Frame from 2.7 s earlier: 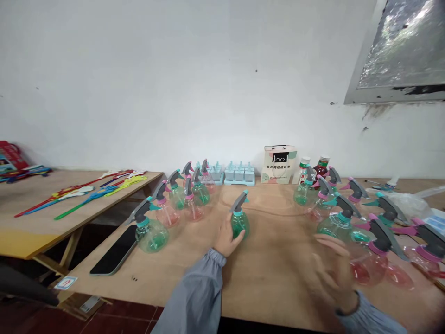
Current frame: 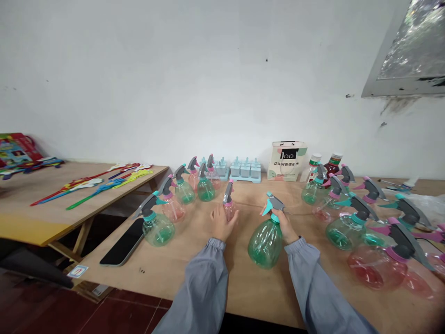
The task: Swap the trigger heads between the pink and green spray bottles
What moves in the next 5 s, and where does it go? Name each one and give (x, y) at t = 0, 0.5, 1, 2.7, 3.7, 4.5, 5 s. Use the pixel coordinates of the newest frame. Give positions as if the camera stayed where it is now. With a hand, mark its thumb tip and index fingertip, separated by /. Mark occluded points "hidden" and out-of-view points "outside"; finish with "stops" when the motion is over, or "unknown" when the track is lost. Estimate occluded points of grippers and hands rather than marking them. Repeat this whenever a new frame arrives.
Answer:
green spray bottle: (266, 238) (288, 209) (296, 201) (288, 184) stops
pink spray bottle: (229, 206) (229, 206) (229, 207) (263, 225) (263, 237) (262, 234) (272, 224)
green spray bottle: (205, 186) (205, 186) (205, 186) (206, 183) (233, 204) stops
left hand: (236, 210)/(227, 206) (236, 210)/(227, 206) (235, 210)/(228, 207) (215, 191)/(201, 183) (240, 212)/(227, 200) stops
right hand: (270, 206)/(265, 209) (285, 192)/(288, 192) (285, 202)/(308, 197) (262, 207)/(257, 201) (266, 203)/(255, 204) (268, 202)/(259, 202) (277, 198)/(274, 196)

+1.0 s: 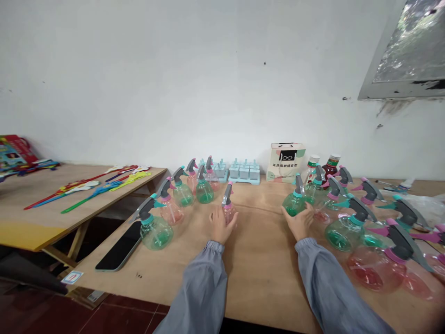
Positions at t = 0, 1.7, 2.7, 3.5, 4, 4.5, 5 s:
green spray bottle: (296, 202) (287, 185) stops
pink spray bottle: (228, 209) (261, 226) (262, 239) (261, 236) (271, 225) (296, 204) (295, 198)
green spray bottle: (204, 189) (205, 185) (232, 206) (232, 205) (232, 206) (233, 206) (241, 210)
left hand: (234, 212)/(227, 209) (214, 193)/(200, 185) (239, 214)/(225, 202) (238, 214)/(225, 202) (239, 214)/(226, 202) (239, 214)/(226, 202) (248, 219)/(236, 204)
right hand: (284, 204)/(307, 199) (261, 209)/(256, 203) (265, 205)/(254, 206) (267, 204)/(258, 204) (277, 200)/(273, 197) (297, 188)/(298, 183) (280, 212)/(294, 197)

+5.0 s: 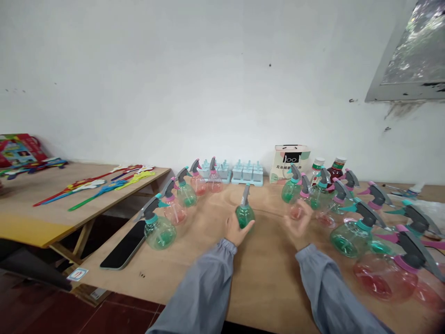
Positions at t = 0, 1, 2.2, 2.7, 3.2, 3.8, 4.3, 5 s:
green spray bottle: (244, 212) (271, 232) (273, 250) (273, 247) (294, 236) (313, 226) stops
pink spray bottle: (214, 180) hidden (234, 211) (235, 211) (235, 211) (235, 212) (245, 220) (265, 238)
right hand: (284, 215)/(298, 200) (270, 218)/(268, 212) (278, 216)/(267, 216) (280, 216)/(273, 218) unknown

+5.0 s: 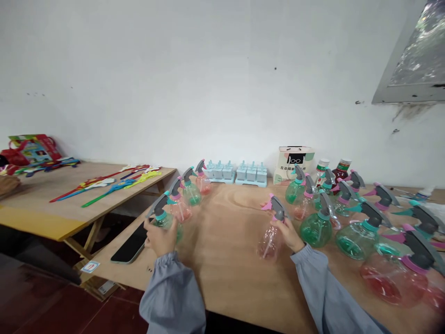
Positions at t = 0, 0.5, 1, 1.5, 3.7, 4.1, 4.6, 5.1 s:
pink spray bottle: (270, 237) (277, 244) (284, 252) (280, 248) (335, 253) stops
green spray bottle: (165, 225) (234, 211) (236, 212) (236, 211) (247, 216) (254, 220) (264, 228) (267, 231)
pink spray bottle: (180, 206) (180, 206) (180, 206) (180, 206) (180, 206) (180, 206) (205, 209) (229, 211)
left hand: (176, 216)/(148, 217) (241, 211)/(231, 202) (242, 211)/(232, 206) (242, 211)/(232, 202) (253, 220)/(240, 209) (257, 229)/(245, 208) unknown
right hand: (269, 220)/(268, 217) (276, 216)/(267, 205) (277, 215)/(271, 217) (276, 215)/(269, 216) (291, 258)/(290, 243) (247, 206)/(251, 191) (262, 203)/(252, 194) (268, 198)/(258, 198)

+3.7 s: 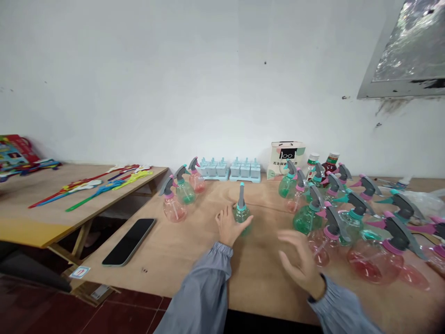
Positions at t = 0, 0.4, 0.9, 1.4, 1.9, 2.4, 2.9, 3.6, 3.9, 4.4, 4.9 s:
green spray bottle: (241, 212) (247, 215) (258, 222) (260, 224) (259, 224) (253, 219) (258, 210) (258, 203) (264, 187) (266, 179) (259, 175)
pink spray bottle: (174, 205) (174, 205) (201, 206) (224, 208) (225, 207) (225, 207) (225, 207) (225, 207) (225, 207) (226, 208) (239, 216)
left hand: (248, 215)/(235, 205) (252, 223)/(240, 204) unknown
right hand: (284, 249)/(283, 235) (242, 201)/(245, 187) (255, 198)/(246, 190) (262, 193)/(252, 194) (258, 197)/(248, 196) (256, 194)/(249, 191) (254, 193)/(255, 189) (254, 208)/(269, 198) (258, 190)/(273, 189) (262, 184)/(277, 185) (234, 205)/(241, 190)

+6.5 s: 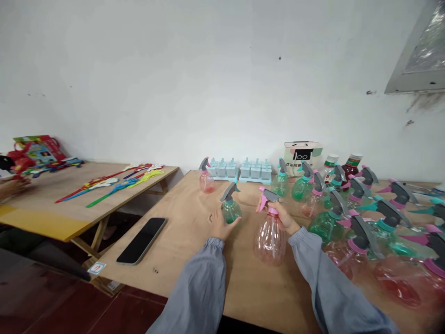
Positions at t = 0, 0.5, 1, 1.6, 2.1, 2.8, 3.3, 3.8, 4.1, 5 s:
pink spray bottle: (270, 234) (268, 233) (263, 227) (281, 208) (282, 195) (284, 192) stops
green spray bottle: (230, 207) (230, 207) (230, 207) (230, 207) (230, 208) (253, 221) (258, 222) (266, 240) stops
pink spray bottle: (207, 179) (207, 179) (207, 179) (207, 179) (207, 179) (207, 179) (211, 181) (229, 209) stops
left hand: (237, 217)/(223, 203) (237, 217)/(223, 203) (237, 217)/(223, 203) (237, 218)/(223, 203) (238, 218)/(223, 203) (221, 200)/(215, 189) (217, 182)/(217, 177) (237, 213)/(238, 205) stops
right hand: (266, 202)/(258, 202) (267, 203)/(259, 205) (263, 202)/(260, 202) (274, 189)/(276, 193) (276, 182)/(296, 173) (250, 211)/(256, 194) (250, 209)/(249, 196) (255, 210)/(248, 205) (259, 212)/(253, 207) (265, 212)/(261, 209)

